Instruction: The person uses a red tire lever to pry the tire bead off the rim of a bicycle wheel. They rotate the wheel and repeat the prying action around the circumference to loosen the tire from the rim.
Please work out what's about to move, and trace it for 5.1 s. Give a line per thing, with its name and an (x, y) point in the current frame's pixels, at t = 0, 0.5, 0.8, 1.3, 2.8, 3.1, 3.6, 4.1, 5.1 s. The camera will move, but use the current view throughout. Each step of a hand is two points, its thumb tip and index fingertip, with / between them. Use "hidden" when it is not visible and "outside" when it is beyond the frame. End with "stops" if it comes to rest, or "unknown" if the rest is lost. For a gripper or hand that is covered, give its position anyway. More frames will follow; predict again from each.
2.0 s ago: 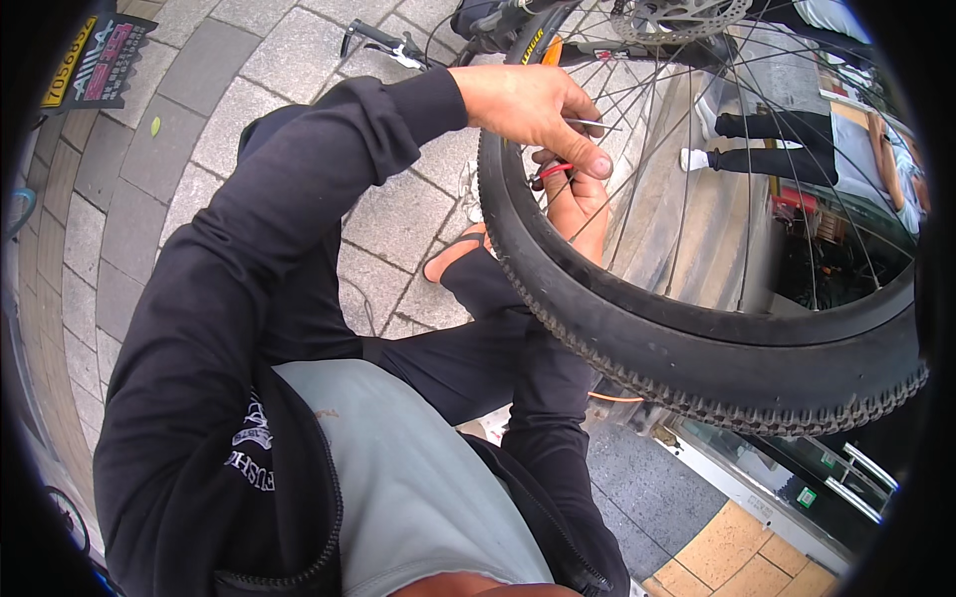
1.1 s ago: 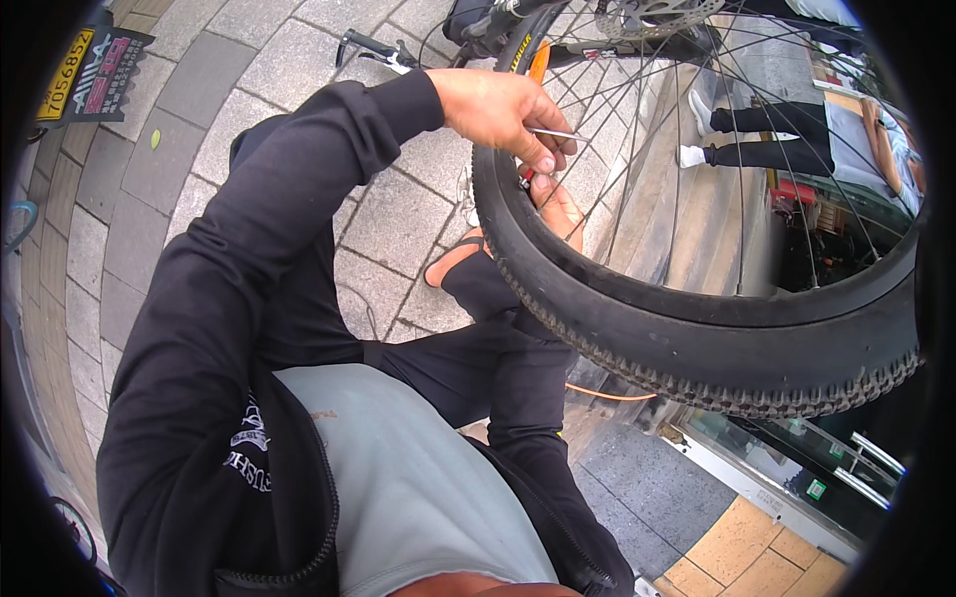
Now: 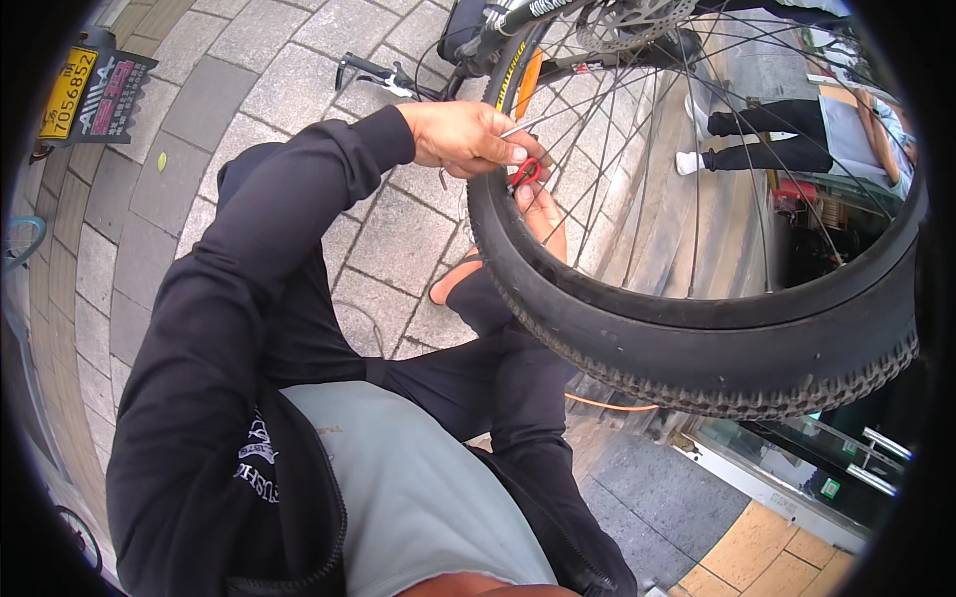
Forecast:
red spoke wrench: (524, 173) (523, 179) (515, 192) (515, 185) (564, 145) (556, 193) (541, 193) (540, 191) (538, 185)
silver hex key: (508, 133) (509, 141) (533, 141) (525, 148) (528, 108) (543, 119) (550, 119) (549, 125) (549, 160)
left hand: (523, 164)/(535, 169) (527, 169)/(541, 178) (536, 183)/(526, 166) (535, 171)/(543, 161) (552, 138)/(549, 111) (570, 161)/(547, 107) (577, 172)/(542, 117) (575, 173)/(541, 120) (535, 193)/(532, 174)
right hand: (525, 180)/(506, 171) (528, 188)/(503, 183) (528, 193)/(503, 188) (526, 179)/(506, 172) (578, 154)/(563, 146) (568, 197)/(554, 199) (553, 197)/(538, 202) (544, 201)/(537, 202) (528, 203)/(523, 195)

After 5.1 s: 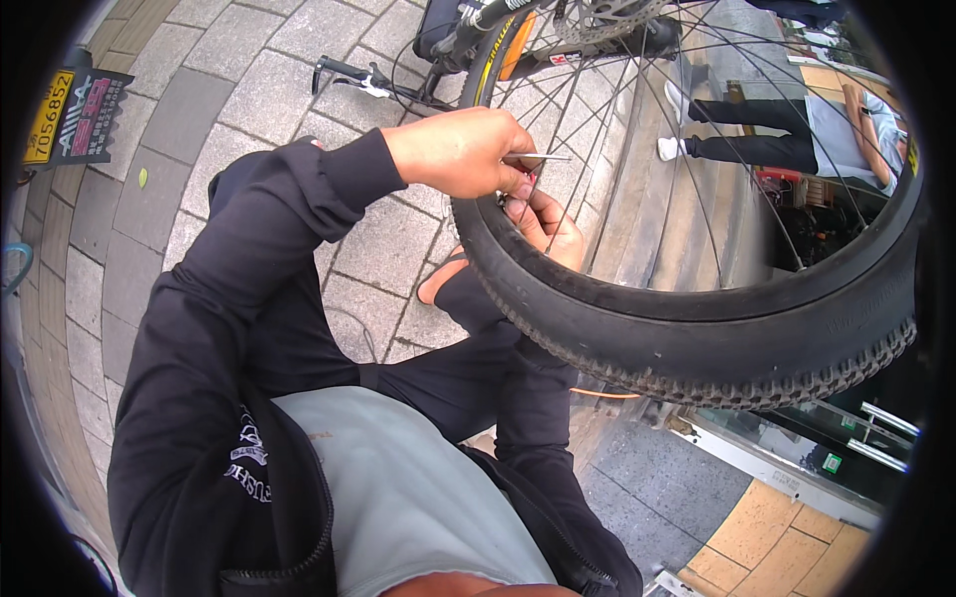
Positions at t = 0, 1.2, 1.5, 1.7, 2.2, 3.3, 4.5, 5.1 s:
red spoke wrench: (524, 182) (517, 204) (525, 178) (529, 185) (539, 207) (516, 174) hidden hidden
silver hex key: (535, 157) (523, 149) (548, 169) (550, 179) (522, 156) (494, 108) (456, 47) (462, 44)
bicycle wheel with black tire: (687, 182) (687, 182) (687, 182) (687, 182) (687, 182) (691, 180) (667, 170) (671, 178)
left hand: (522, 190)/(518, 171) (536, 193)/(533, 187) (521, 183)/(509, 167) (524, 180)/(516, 166) (541, 204)/(564, 200) (510, 148)/(510, 118) (447, 47)/(447, 43) (450, 40)/(446, 36)
right hand: (515, 200)/(510, 192) (525, 203)/(503, 191) (526, 200)/(511, 176) (527, 196)/(520, 174) (549, 212)/(536, 194) (512, 188)/(523, 153) (477, 284)/(474, 283) (473, 284)/(477, 275)

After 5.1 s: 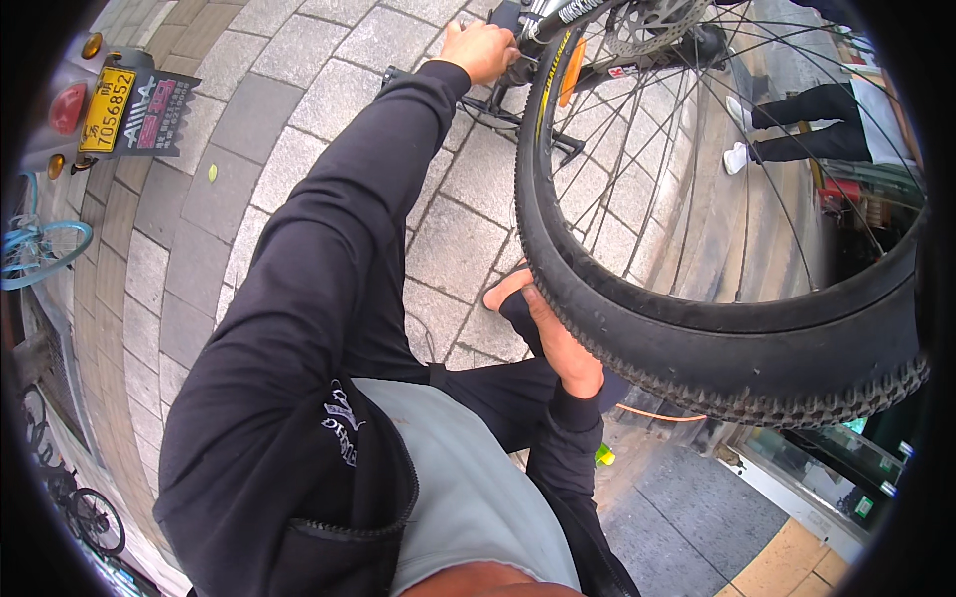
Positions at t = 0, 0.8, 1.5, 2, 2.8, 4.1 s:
bicycle wheel with black tire: (720, 191) (745, 176) (761, 169) (758, 149) (765, 178) (754, 190)
right hand: (533, 292)/(537, 283) (532, 300)/(540, 285) (532, 300)/(542, 279) (529, 301)/(541, 276) (527, 305)/(542, 273) (510, 307)/(529, 273)

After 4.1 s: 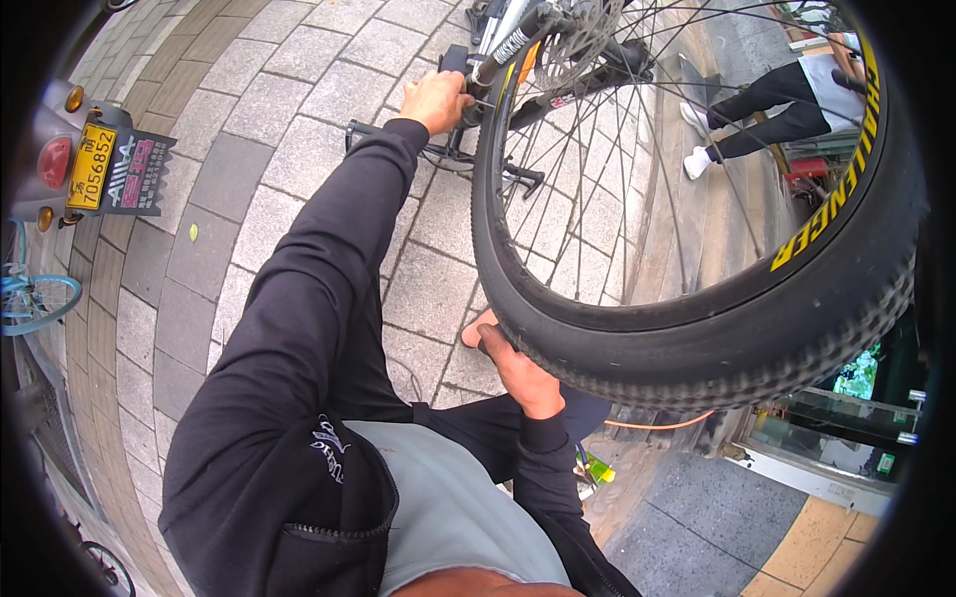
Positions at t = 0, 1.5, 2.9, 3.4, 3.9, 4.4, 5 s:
right hand: (481, 341)/(496, 307) (508, 358)/(542, 322) (480, 328)/(499, 306) stops

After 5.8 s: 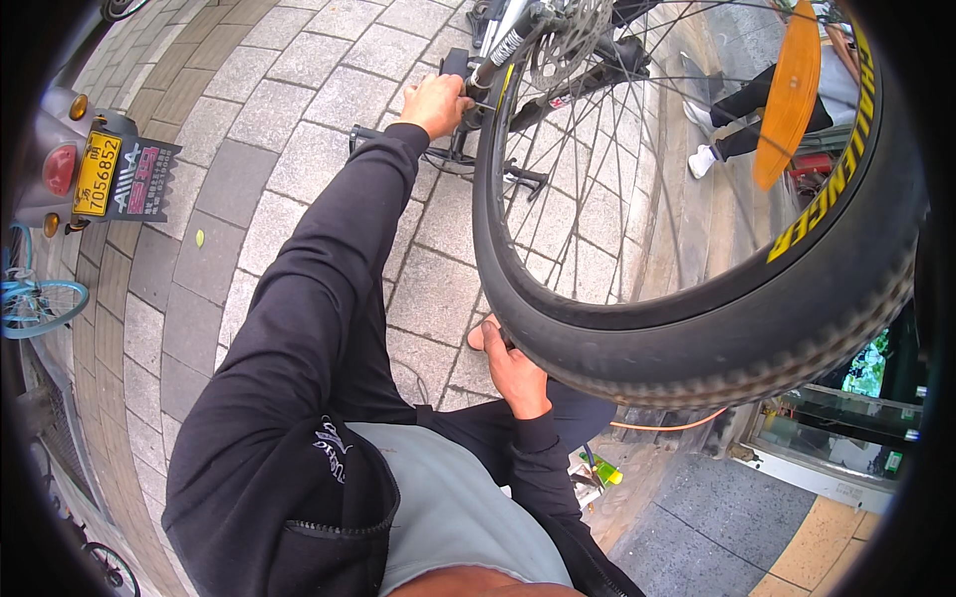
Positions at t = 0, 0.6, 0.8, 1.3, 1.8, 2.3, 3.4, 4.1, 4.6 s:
right hand: (491, 331)/(504, 313) (491, 331)/(503, 314) (491, 331)/(502, 315) (492, 331)/(501, 316) (492, 330)/(500, 315) (496, 331)/(503, 316) (522, 367)/(558, 339) (484, 328)/(498, 330) (489, 330)/(499, 326)

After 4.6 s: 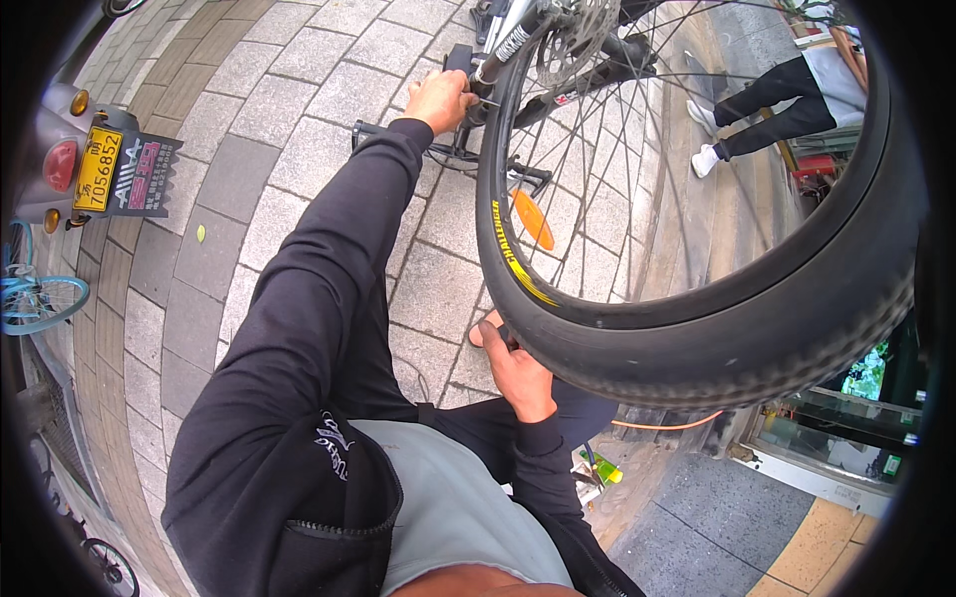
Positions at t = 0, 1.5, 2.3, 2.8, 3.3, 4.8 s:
right hand: (492, 327)/(502, 324) (487, 315)/(493, 321) (489, 322)/(501, 321) (486, 324)/(502, 316) (484, 327)/(505, 311) (499, 321)/(513, 304)

